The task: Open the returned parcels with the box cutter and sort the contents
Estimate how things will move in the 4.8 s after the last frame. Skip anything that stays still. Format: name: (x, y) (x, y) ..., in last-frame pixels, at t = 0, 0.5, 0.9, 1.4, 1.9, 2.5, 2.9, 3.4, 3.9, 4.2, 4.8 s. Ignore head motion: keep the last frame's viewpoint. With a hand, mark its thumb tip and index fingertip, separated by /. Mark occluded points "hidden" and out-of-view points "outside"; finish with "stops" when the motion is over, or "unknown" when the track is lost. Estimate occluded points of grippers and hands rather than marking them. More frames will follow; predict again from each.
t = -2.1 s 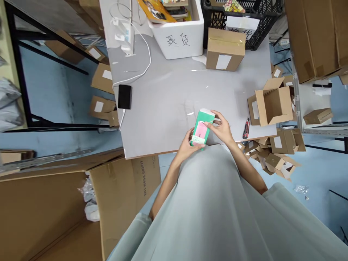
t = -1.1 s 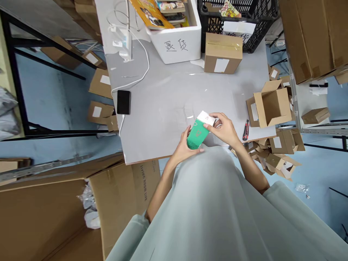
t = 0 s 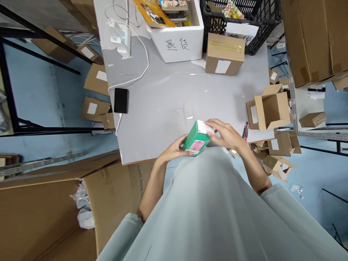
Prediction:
green product box with pink bottle picture: (197, 138) (197, 137) (198, 138) (199, 140) (197, 144) (182, 136) (185, 125) (181, 126) stops
light blue bottle: hidden hidden (205, 132) (204, 133) (208, 134) (216, 117) (209, 125) (205, 131) (206, 137) (203, 140) (194, 148)
left hand: (195, 153)/(195, 137) (194, 152)/(194, 136) (196, 153)/(197, 136) (197, 153)/(198, 137) (192, 156)/(195, 140) (178, 147)/(176, 138) (187, 133)/(183, 132) (204, 145)/(198, 129) (210, 151)/(204, 136) (196, 149)/(203, 143) (190, 161)/(194, 147)
right hand: (208, 132)/(201, 124) (205, 125)/(201, 126) (212, 126)/(210, 134) (208, 131)/(197, 128) (207, 142)/(196, 126) (230, 109)/(228, 107) (222, 114)/(220, 111) (213, 119)/(213, 118) (208, 120)/(208, 118) (215, 125)/(207, 116) (197, 133)/(197, 125)

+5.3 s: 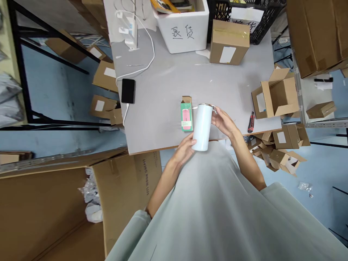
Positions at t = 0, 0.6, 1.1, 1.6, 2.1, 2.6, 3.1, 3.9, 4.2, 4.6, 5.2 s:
green product box with pink bottle picture: (186, 115) (186, 115) (186, 115) (186, 115) (186, 115) (186, 115) (186, 113) (201, 127) (202, 128) (206, 130) (205, 127)
light blue bottle: (202, 128) (213, 130) (216, 125) (220, 123) (216, 124) (211, 126) (218, 118) (242, 102) (242, 108) (240, 108) (234, 110)
left hand: (198, 140)/(204, 131) (217, 143)/(213, 135) (220, 137)/(213, 129) (224, 136)/(216, 122) (220, 136)/(212, 124) (202, 132)/(212, 130) (194, 128)/(177, 121) (199, 141)/(193, 128) (194, 142)/(194, 127) (195, 140)/(197, 127) (199, 140)/(197, 126)
right hand: (215, 107)/(205, 107) (219, 113)/(213, 111) (223, 109)/(219, 106) (224, 108)/(220, 104) (221, 108)/(218, 106) (223, 109)/(218, 106) (223, 111)/(225, 104) (263, 99)/(262, 88) (254, 102)/(255, 91) (251, 99)/(252, 93) (244, 106)/(246, 101)

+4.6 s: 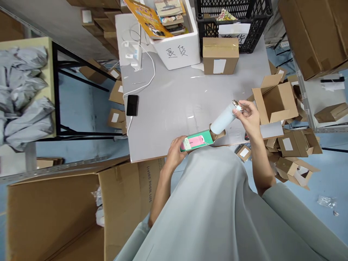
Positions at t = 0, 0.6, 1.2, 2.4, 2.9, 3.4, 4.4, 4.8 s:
green product box with pink bottle picture: (198, 140) (197, 137) (204, 136) (207, 137) (207, 137) (203, 134) (192, 124) (181, 124)
left hand: (186, 151)/(188, 137) (190, 150)/(188, 137) (196, 151)/(194, 136) (199, 153)/(195, 137) (197, 152)/(194, 136) (197, 153)/(191, 136) (187, 144)/(187, 131) (172, 142)/(182, 135)
right hand: (233, 110)/(237, 103) (228, 116)/(233, 111) (219, 124)/(221, 120) (227, 121)/(225, 118) (223, 127)/(224, 125) (219, 124)/(213, 117) (192, 108)/(197, 100) (184, 108)/(187, 98)

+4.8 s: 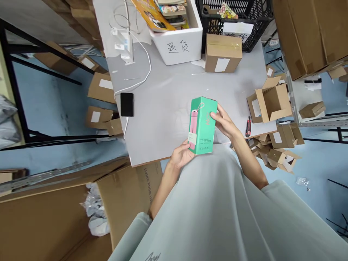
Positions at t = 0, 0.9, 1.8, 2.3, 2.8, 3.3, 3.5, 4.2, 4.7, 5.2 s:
green product box with pink bottle picture: (202, 126) (199, 128) (195, 127) (196, 127) (196, 119) (207, 93) (213, 66) outside stops
left hand: (192, 144)/(197, 136) (184, 146)/(193, 138) (177, 142)/(189, 139) (191, 145)/(189, 132) (192, 133)/(188, 123) (203, 104)/(200, 96) (214, 75)/(210, 70) (216, 25)/(213, 24) (240, 103)/(236, 105) (258, 111)/(252, 112)
right hand: (209, 113)/(205, 101) (205, 112)/(201, 102) (199, 114)/(196, 108) (200, 119)/(204, 108) (196, 136)/(200, 119) (212, 105)/(212, 96) (223, 74)/(221, 73) (225, 20)/(223, 19) (264, 105)/(259, 105) (266, 114)/(264, 116)

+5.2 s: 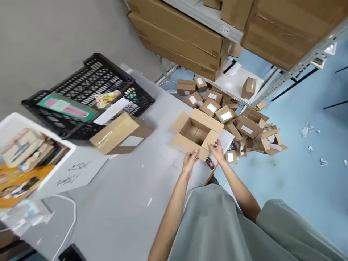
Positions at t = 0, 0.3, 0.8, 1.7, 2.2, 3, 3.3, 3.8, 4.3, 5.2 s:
open empty cardboard box: (197, 133) (197, 134) (226, 145) (236, 154) (234, 151) stops
left hand: (197, 149)/(195, 150) (201, 149)/(198, 150) (230, 177)/(226, 171) (257, 175)/(251, 173) (253, 169)/(247, 167) outside/(212, 259) outside outside outside outside
right hand: (208, 142)/(213, 138) (210, 144)/(213, 139) (240, 172)/(238, 168) (258, 176)/(257, 177) (260, 176)/(258, 174) (216, 208)/(213, 199) outside outside unknown

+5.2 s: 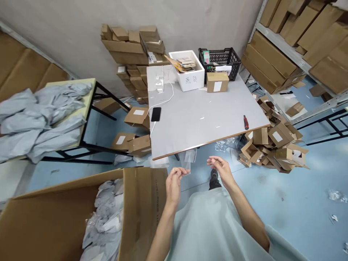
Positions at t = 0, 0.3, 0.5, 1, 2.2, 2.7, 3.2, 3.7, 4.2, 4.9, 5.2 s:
taped cardboard parcel with white label: (217, 82) (217, 82) (217, 82) (217, 82) (218, 80) (212, 96) (212, 96) (209, 119) (208, 118) (206, 115) (207, 114)
left hand: (180, 170)/(182, 176) (200, 134)/(202, 141) (202, 119)/(203, 127) (201, 95)/(203, 100) (213, 85)/(210, 85) (203, 102)/(201, 101) (198, 125)/(197, 125) (204, 124)/(197, 121) (199, 122)/(196, 120) (199, 116)/(198, 117) (200, 117)/(198, 118)
right hand: (211, 159)/(209, 158) (228, 127)/(224, 129) (227, 115)/(225, 119) (230, 96)/(228, 102) (227, 80)/(228, 80) (223, 100)/(223, 101) (233, 116)/(234, 117) (231, 120)/(231, 117) (219, 111)/(219, 110) stops

